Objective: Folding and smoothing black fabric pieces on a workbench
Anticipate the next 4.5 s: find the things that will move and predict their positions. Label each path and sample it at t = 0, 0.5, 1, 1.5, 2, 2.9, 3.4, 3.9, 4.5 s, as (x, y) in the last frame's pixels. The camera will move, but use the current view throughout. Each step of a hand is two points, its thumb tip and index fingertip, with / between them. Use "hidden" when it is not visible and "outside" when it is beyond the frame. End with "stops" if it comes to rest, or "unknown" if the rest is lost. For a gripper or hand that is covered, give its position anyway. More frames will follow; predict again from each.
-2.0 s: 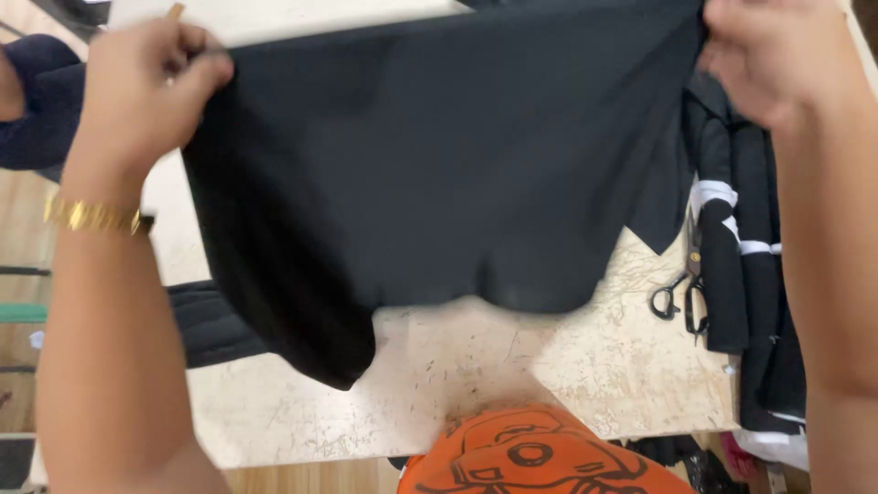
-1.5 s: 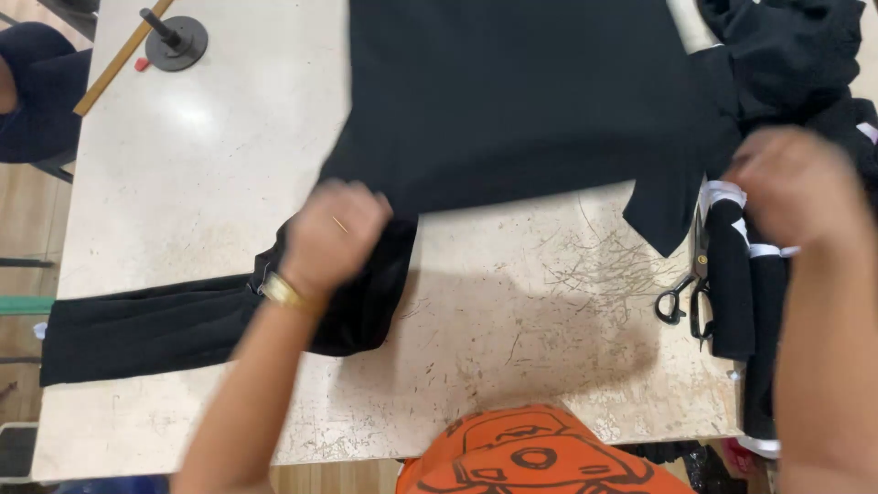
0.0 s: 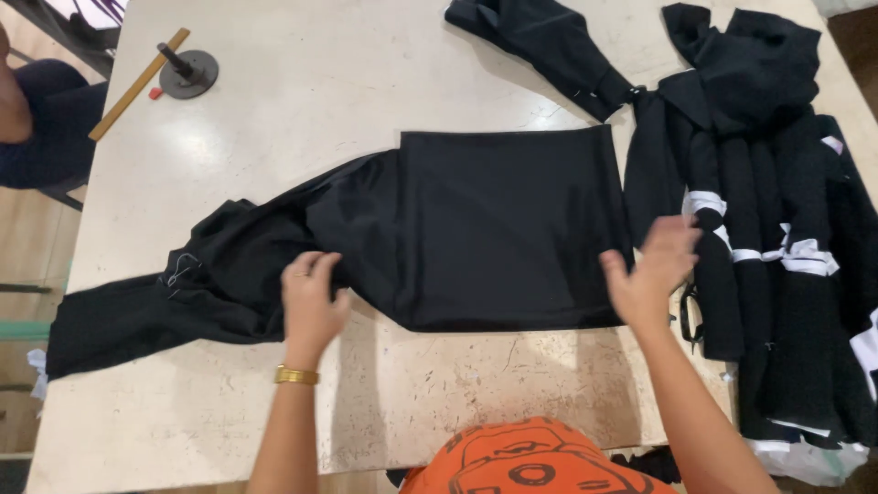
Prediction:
long black fabric piece: (412, 240) (403, 243) (402, 244) (407, 248) (407, 244) (407, 245) (407, 247) (397, 246) (399, 260)
left hand: (338, 295)/(333, 258) (397, 288)/(387, 304) (376, 315)/(350, 315) (398, 329)/(357, 324) (434, 345)/(437, 325) (434, 329)/(437, 326) (445, 352)/(434, 325) (405, 333)/(412, 317) (348, 293)/(360, 281)
right hand: (603, 256)/(659, 220) (572, 284)/(606, 239) (564, 319)/(586, 272) (600, 316)/(625, 270) (620, 343)/(623, 312) (628, 336)/(621, 319) (636, 320)/(628, 308) (645, 259)/(631, 249) (756, 225)/(738, 212)

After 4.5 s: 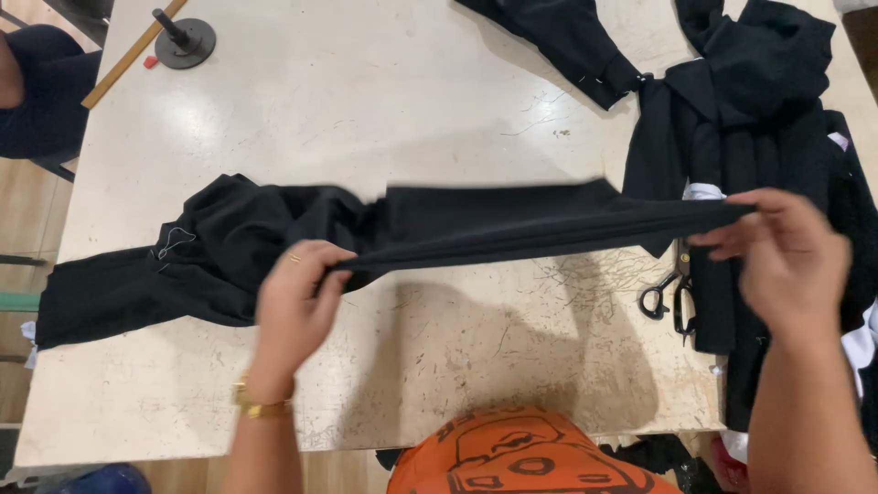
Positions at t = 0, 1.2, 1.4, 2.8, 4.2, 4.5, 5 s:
long black fabric piece: (391, 236) (371, 184) (379, 197) (380, 213) (375, 224) stops
left hand: (338, 267)/(350, 255) (371, 260)/(378, 253) (377, 280)/(384, 273) (412, 297)/(408, 276) (375, 305)/(375, 288) (379, 297)/(380, 293) (395, 306)/(392, 295)
right hand: (754, 214)/(737, 200) (593, 248)/(584, 241) (602, 267)/(592, 262) (539, 255)/(537, 236) (507, 292)/(502, 295) (496, 306)/(497, 299) (495, 293)/(497, 290)

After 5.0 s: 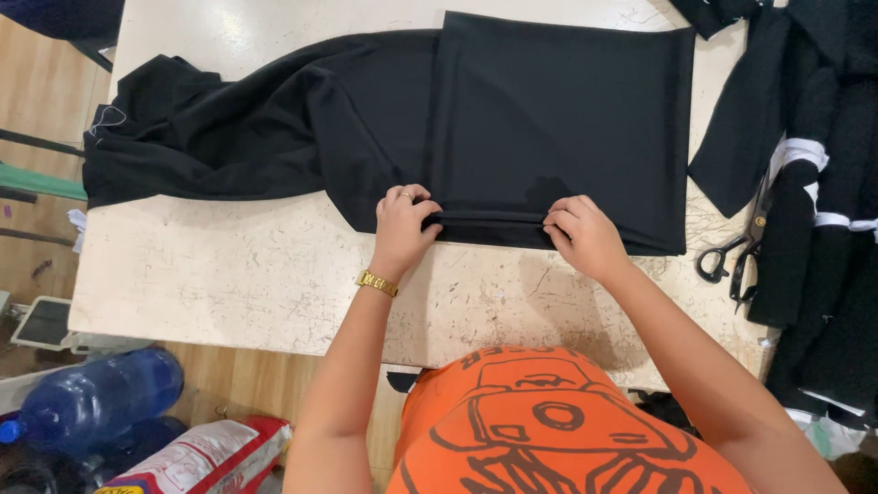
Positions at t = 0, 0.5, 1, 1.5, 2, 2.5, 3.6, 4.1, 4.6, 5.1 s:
long black fabric piece: (432, 134) (431, 135) (428, 134) (420, 138) (417, 136) (414, 143) (424, 142) (425, 146) (417, 147) (415, 148)
left hand: (438, 228)/(436, 216) (437, 219)/(437, 215) (433, 225)/(433, 207) (404, 214)/(398, 191) (411, 219)/(401, 190) (408, 220)/(403, 190) (439, 220)/(420, 212) (432, 218)/(419, 216) (443, 260)/(447, 239) (431, 259)/(432, 243)
right hand: (547, 228)/(550, 225) (532, 237)/(537, 236) (504, 240)/(504, 219) (451, 234)/(452, 214) (443, 220)/(455, 216) (445, 256)/(448, 239) (667, 257)/(675, 254) (670, 264)/(668, 260) (633, 232)/(651, 222) (454, 257)/(456, 255)

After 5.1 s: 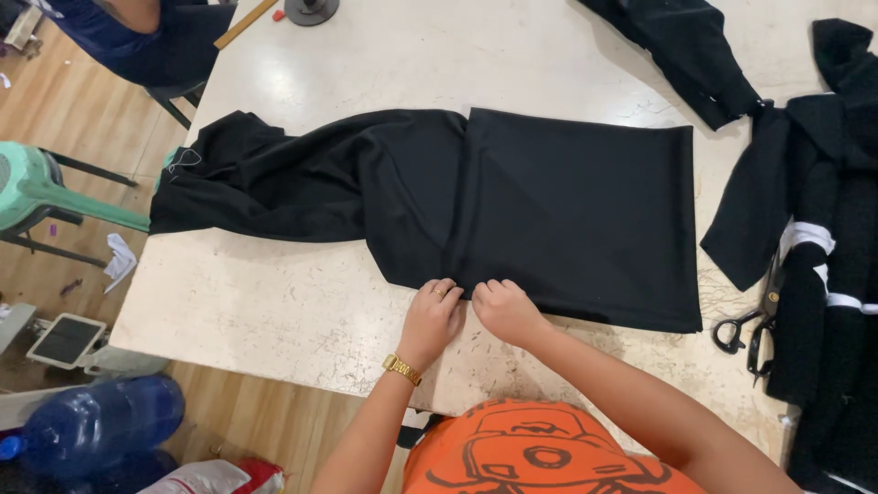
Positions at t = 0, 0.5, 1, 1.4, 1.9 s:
long black fabric piece: (453, 203) (455, 201) (457, 189) (464, 184) (472, 177)
left hand: (458, 304)/(461, 290) (448, 283)/(453, 276) (453, 245)/(447, 238) (477, 226)/(471, 229) (495, 211)/(497, 200)
right hand: (480, 304)/(482, 302) (479, 291)/(489, 287) (479, 254)/(481, 246) (494, 234)/(497, 228) (512, 216)/(509, 211)

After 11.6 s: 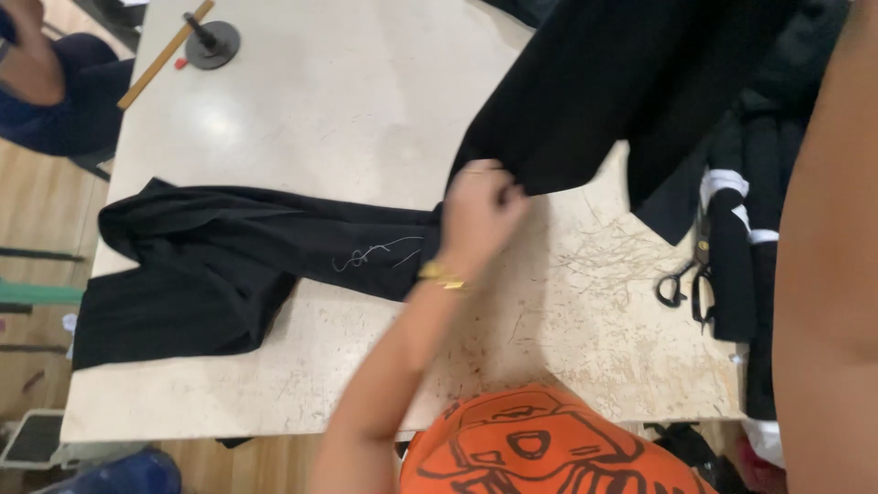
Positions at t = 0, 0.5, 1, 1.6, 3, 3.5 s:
long black fabric piece: (473, 172) (416, 255) (399, 183) (390, 52) (375, 209) (353, 217)
left hand: (517, 194)/(509, 193) (139, 283)/(135, 273) (208, 120)/(210, 126) (274, 104)/(273, 110) (230, 271)/(212, 290) (182, 289)/(132, 298)

